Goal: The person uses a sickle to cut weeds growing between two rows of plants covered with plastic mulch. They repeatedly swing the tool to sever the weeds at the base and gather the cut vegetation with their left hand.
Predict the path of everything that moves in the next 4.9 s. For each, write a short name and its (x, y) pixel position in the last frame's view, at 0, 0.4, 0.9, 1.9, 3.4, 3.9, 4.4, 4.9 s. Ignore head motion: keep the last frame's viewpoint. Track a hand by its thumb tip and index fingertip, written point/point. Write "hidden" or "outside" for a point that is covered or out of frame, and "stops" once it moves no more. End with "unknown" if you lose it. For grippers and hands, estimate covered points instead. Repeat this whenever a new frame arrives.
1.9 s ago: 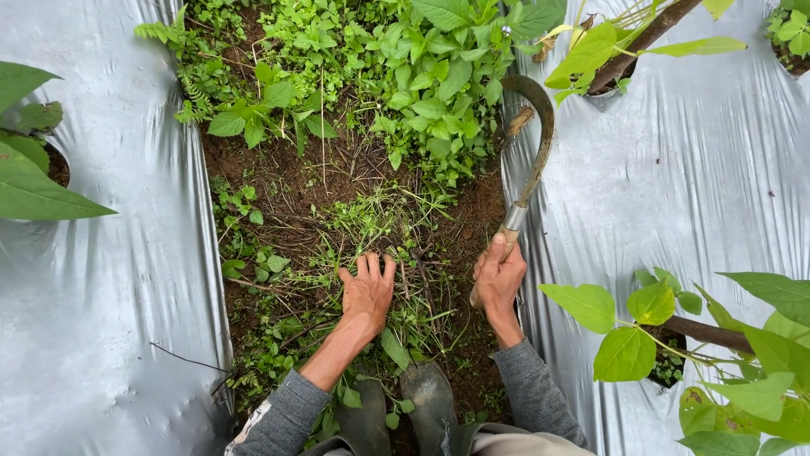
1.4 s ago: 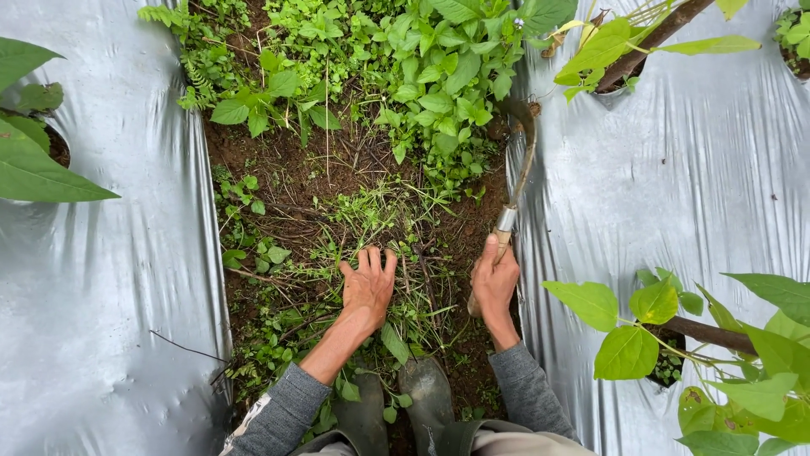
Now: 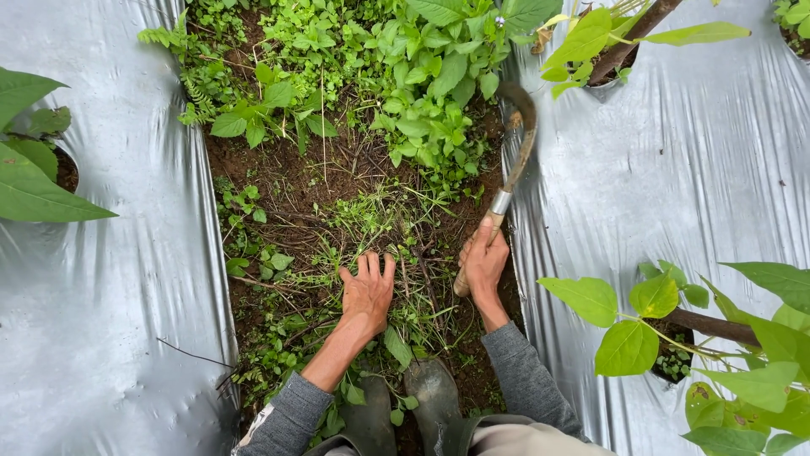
curved sickle with wooden handle: (504, 198) (495, 207) (498, 198) (485, 236) (482, 238) (461, 231) (488, 219) (486, 217)
right hand: (488, 221)/(472, 238) (480, 232)/(467, 245) (480, 222)/(474, 238) (471, 269)/(474, 286) (467, 268)/(468, 277) (449, 263)/(452, 273) (473, 246)/(467, 261) (473, 243)/(467, 257)

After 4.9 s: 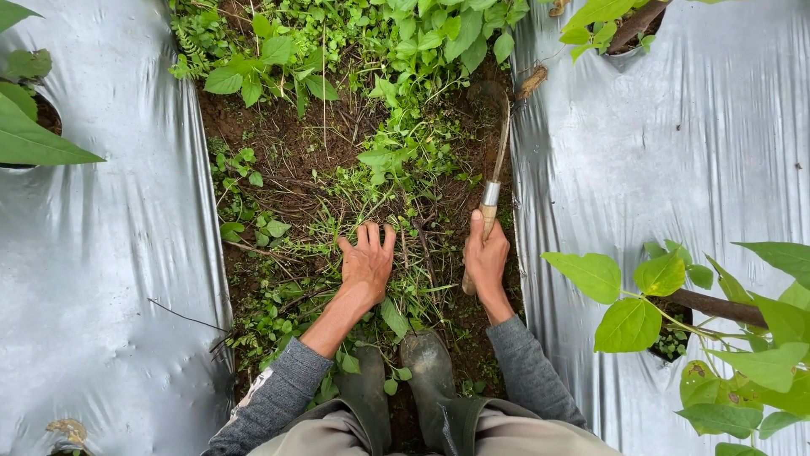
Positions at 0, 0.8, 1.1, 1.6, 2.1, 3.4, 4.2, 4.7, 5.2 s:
curved sickle with wooden handle: (492, 189) (449, 256) (493, 235) (494, 199) (491, 230) (480, 218) (476, 187) (469, 235) (471, 229)
right hand: (478, 215)/(470, 230) (442, 288)/(449, 304) (476, 264)/(468, 279) (481, 227)/(471, 242) (479, 258)/(469, 274) (472, 247)/(461, 264) (464, 213)/(454, 233) (457, 269)/(462, 276) (458, 277)/(460, 278)

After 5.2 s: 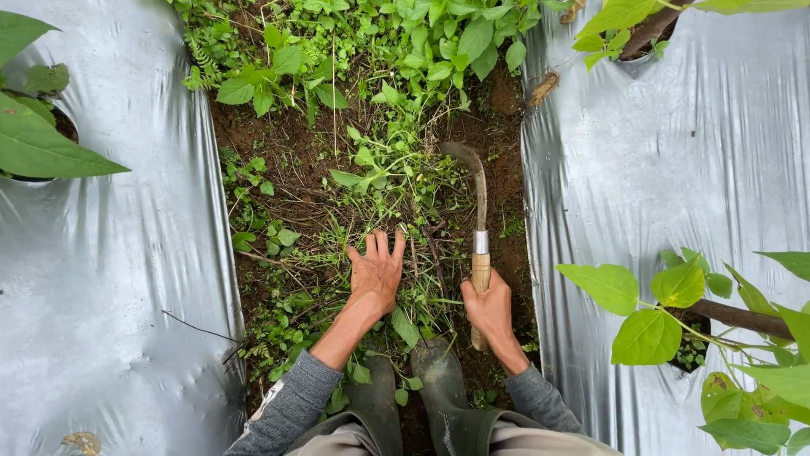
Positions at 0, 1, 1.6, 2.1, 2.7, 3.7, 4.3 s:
curved sickle with wooden handle: (481, 237) (463, 209) (466, 170) (469, 182) (460, 180) (463, 236) (485, 213)
pile of cut green weeds: (383, 224) (383, 224) (383, 224) (383, 224) (383, 224) (380, 216) (359, 227)
left hand: (376, 293)/(392, 235) (379, 297)/(395, 234) (375, 296)/(391, 236) (376, 294)/(390, 236) (378, 294)/(392, 236) (376, 281)/(399, 215) (395, 289)/(379, 202)
right hand: (468, 285)/(471, 286) (444, 259)/(447, 263) (457, 218)/(459, 212) (461, 234)/(466, 221) (457, 229)/(464, 215) (453, 287)/(455, 286) (466, 252)/(465, 260)

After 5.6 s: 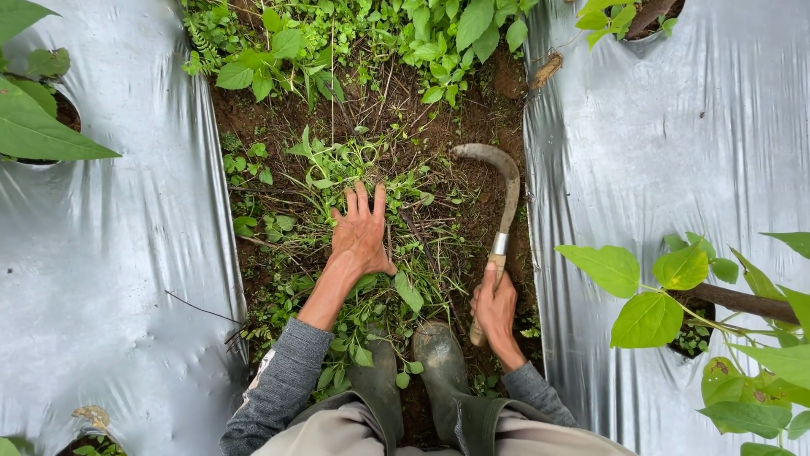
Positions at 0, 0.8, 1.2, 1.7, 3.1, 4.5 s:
curved sickle with wooden handle: (501, 238) (464, 204) (448, 202) (453, 169) (456, 205) (457, 231)
pile of cut green weeds: (362, 215) (362, 214) (363, 217) (361, 219) (358, 221) (357, 199)
left hand: (398, 275)/(380, 189) (397, 279)/(380, 193) (397, 279)/(378, 195) (398, 280)/(377, 196) (399, 280)/(374, 196) (369, 230)/(396, 177)
right hand: (492, 266)/(482, 286) (470, 223)/(463, 251) (457, 222)/(455, 248) (457, 190)/(447, 217) (458, 233)/(462, 253) (460, 285)/(463, 289)

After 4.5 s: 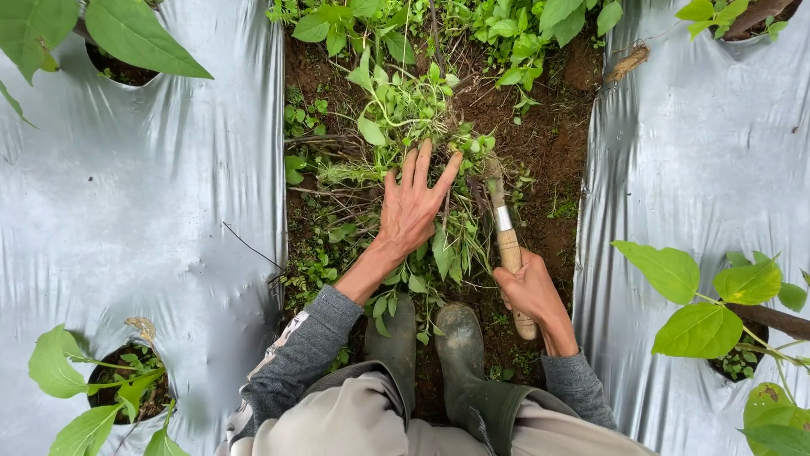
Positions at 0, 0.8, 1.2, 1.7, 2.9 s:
curved sickle with wooden handle: (502, 218) (549, 184) (623, 159) (607, 118) (620, 125)
pile of cut green weeds: (408, 171) (414, 181) (425, 184) (406, 149) (418, 155)
left hand: (414, 203)/(454, 153) (417, 238)/(443, 166) (443, 257)/(453, 164) (456, 230)/(459, 155) (461, 237)/(462, 165)
right hand: (496, 272)/(499, 277) (524, 231)/(523, 243) (580, 203)/(581, 215) (558, 164)/(551, 184) (561, 161)/(558, 169)

